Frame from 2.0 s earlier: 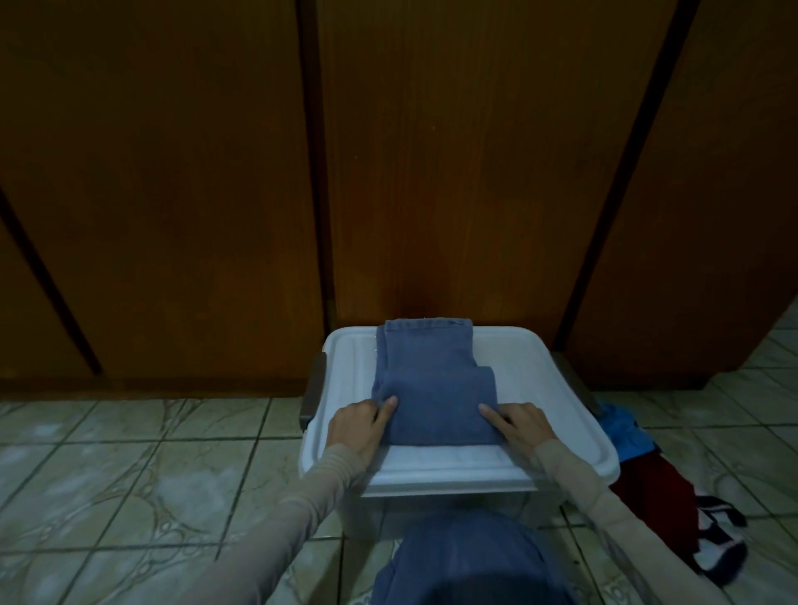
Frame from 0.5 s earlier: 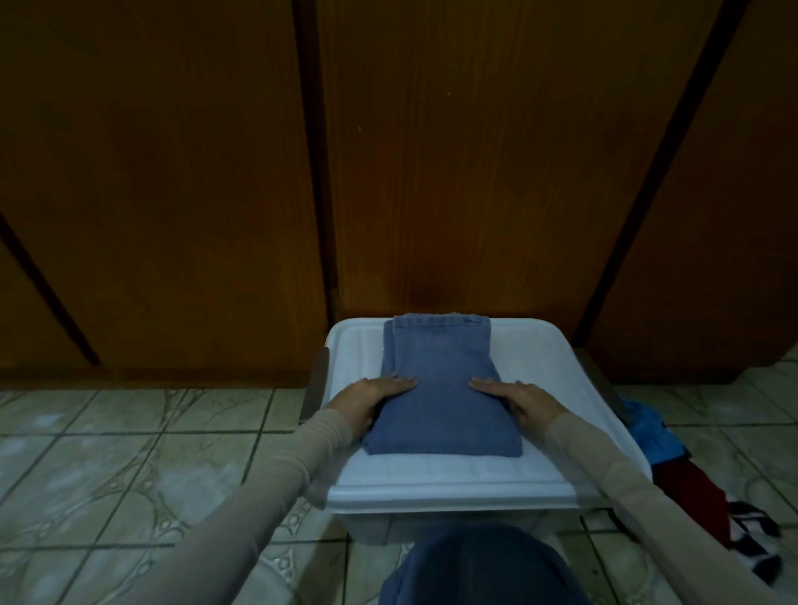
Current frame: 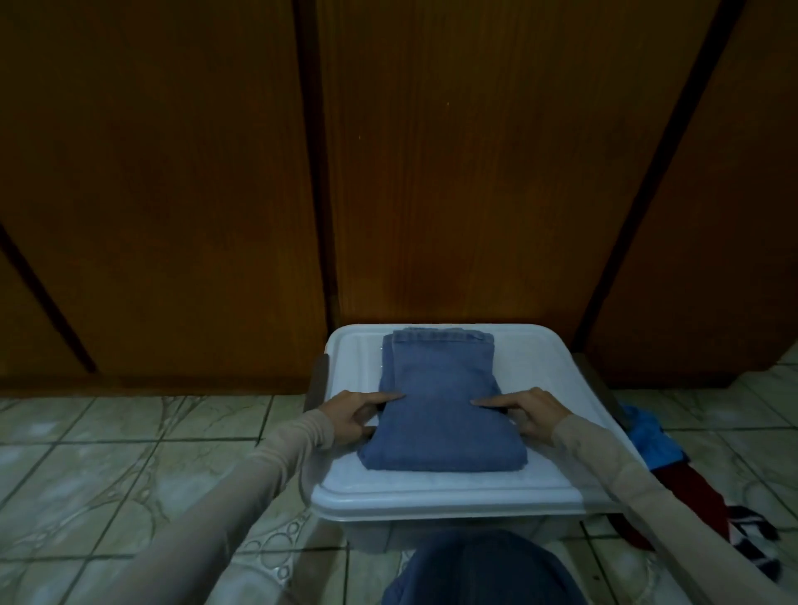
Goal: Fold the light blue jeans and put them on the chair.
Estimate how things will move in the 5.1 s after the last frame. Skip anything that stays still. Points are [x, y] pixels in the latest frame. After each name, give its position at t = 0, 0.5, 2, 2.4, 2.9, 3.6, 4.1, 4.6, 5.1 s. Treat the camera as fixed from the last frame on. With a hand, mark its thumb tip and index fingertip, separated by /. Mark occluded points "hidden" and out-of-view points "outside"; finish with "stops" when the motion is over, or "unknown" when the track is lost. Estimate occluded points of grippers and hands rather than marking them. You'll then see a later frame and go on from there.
light blue jeans: [441, 404] [452, 392] [456, 389] [452, 392] [447, 393] [451, 388] [449, 389] [447, 392] [451, 385]
left hand: [383, 427]/[406, 391] [390, 372]/[402, 392] [442, 354]/[435, 328] [445, 362]/[440, 339] [418, 352]/[408, 345] [390, 341]/[383, 353] [441, 357]/[429, 336] [438, 356]/[425, 334] [438, 366]/[398, 344]
right hand: [498, 421]/[473, 399] [499, 389]/[497, 415] [471, 357]/[474, 340] [457, 366]/[463, 342] [454, 363]/[460, 346] [457, 365]/[464, 344] [455, 365]/[463, 343] [453, 363]/[465, 342] [467, 372]/[501, 353]

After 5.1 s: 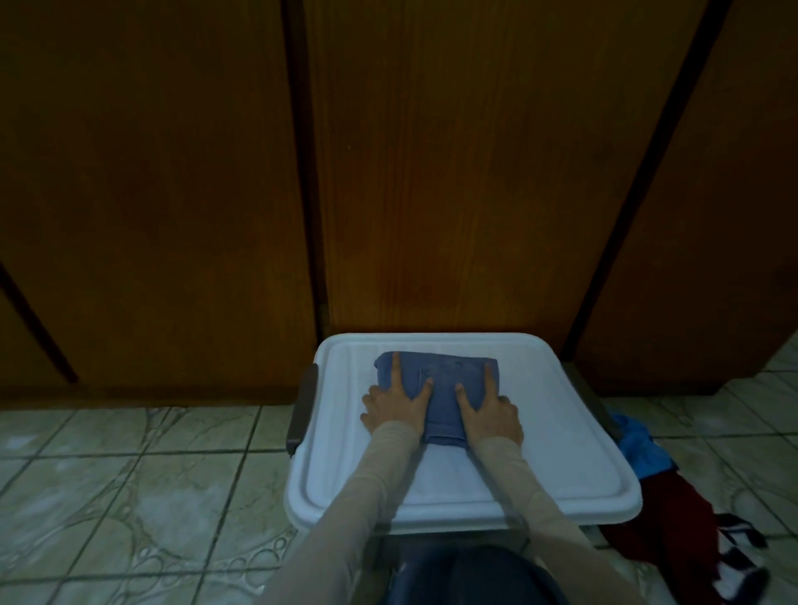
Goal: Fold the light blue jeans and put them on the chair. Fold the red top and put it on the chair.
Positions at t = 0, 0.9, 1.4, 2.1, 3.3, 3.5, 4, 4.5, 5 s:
light blue jeans: [441, 395] [785, 376] outside hidden hidden hidden hidden hidden hidden
left hand: [428, 376]/[388, 353] [767, 342]/[681, 287] outside unknown
right hand: [458, 382]/[492, 362] outside unknown

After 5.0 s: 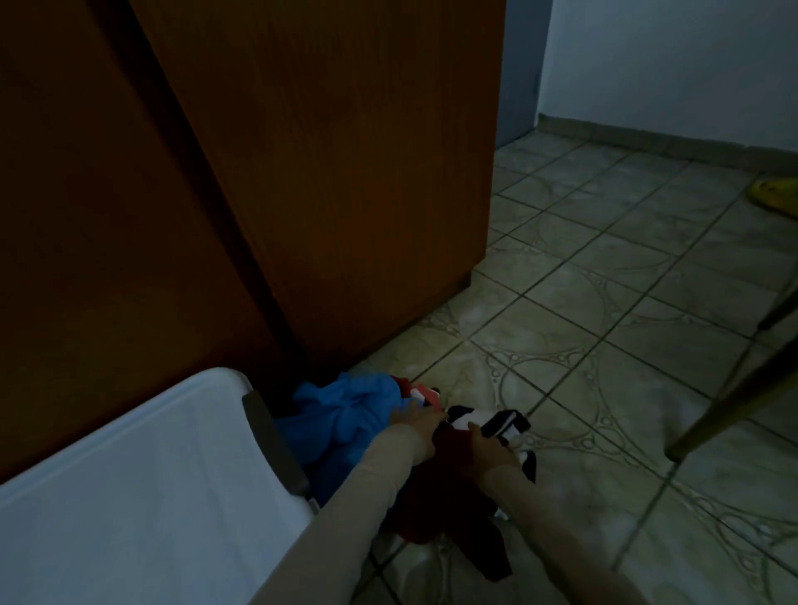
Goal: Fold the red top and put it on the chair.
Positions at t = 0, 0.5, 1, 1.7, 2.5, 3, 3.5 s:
red polo top: [446, 496] [450, 484] [448, 522] hidden outside outside outside
left hand: [436, 446]/[444, 419] [447, 400]/[443, 388] [431, 204]/[447, 196] outside unknown
right hand: [463, 453]/[472, 422] [463, 456]/[477, 410] [434, 373]/[467, 317] [295, 272]/[321, 251] [155, 368]/[133, 362] [294, 474]/[259, 462] [279, 525]/[301, 450]

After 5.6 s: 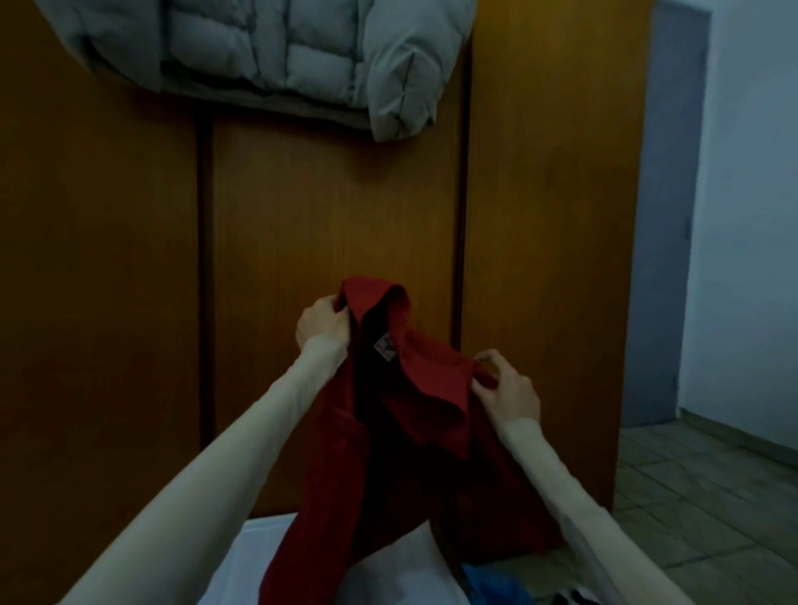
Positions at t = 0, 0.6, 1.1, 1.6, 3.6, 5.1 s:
red polo top: [401, 443] [531, 447] [440, 542] outside outside outside
right hand: [466, 370]/[469, 363] [605, 271]/[618, 281] unknown

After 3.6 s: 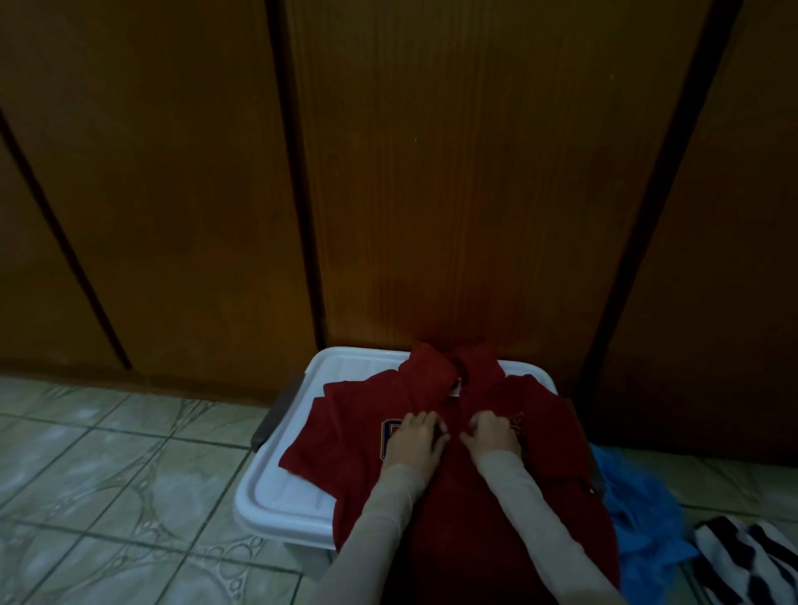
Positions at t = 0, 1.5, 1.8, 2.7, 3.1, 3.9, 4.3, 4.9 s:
left hand: [447, 428]/[442, 423] [449, 427]/[449, 428] [448, 427]/[450, 428] [454, 419]/[449, 427] [449, 425]/[446, 429] [431, 425]/[436, 404] [429, 425]/[432, 415] [423, 427]/[427, 420]
right hand: [465, 428]/[471, 423] [452, 429]/[459, 422] [451, 429]/[455, 423] [452, 435]/[455, 433] [450, 437]/[452, 436] [472, 420]/[454, 402] [454, 420]/[450, 396] [459, 411]/[466, 418]

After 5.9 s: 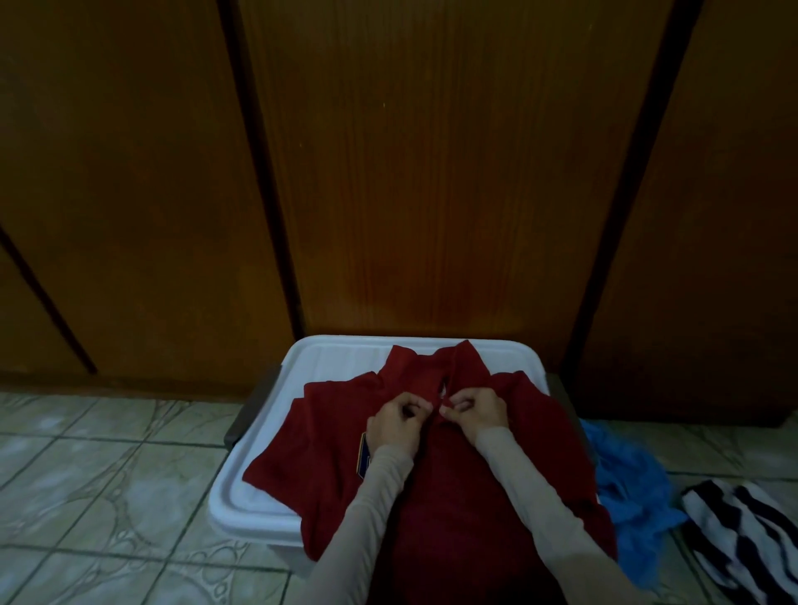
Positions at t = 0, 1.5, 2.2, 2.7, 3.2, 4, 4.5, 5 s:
red polo top: [443, 476] [444, 476] [444, 475] [442, 478] [441, 482] [442, 504] [440, 502] [447, 488]
left hand: [428, 406]/[432, 412] [429, 403]/[432, 406] [414, 402]/[418, 403] [417, 409]/[422, 404] [405, 421]/[432, 400] [434, 425]/[447, 389] [414, 419]/[408, 417] [391, 377]/[408, 385]
right hand: [441, 411]/[448, 403] [431, 407]/[437, 408] [428, 403]/[430, 409] [437, 403]/[434, 407] [451, 401]/[456, 383] [473, 418]/[465, 372] [480, 411]/[499, 383] [487, 359]/[490, 356]

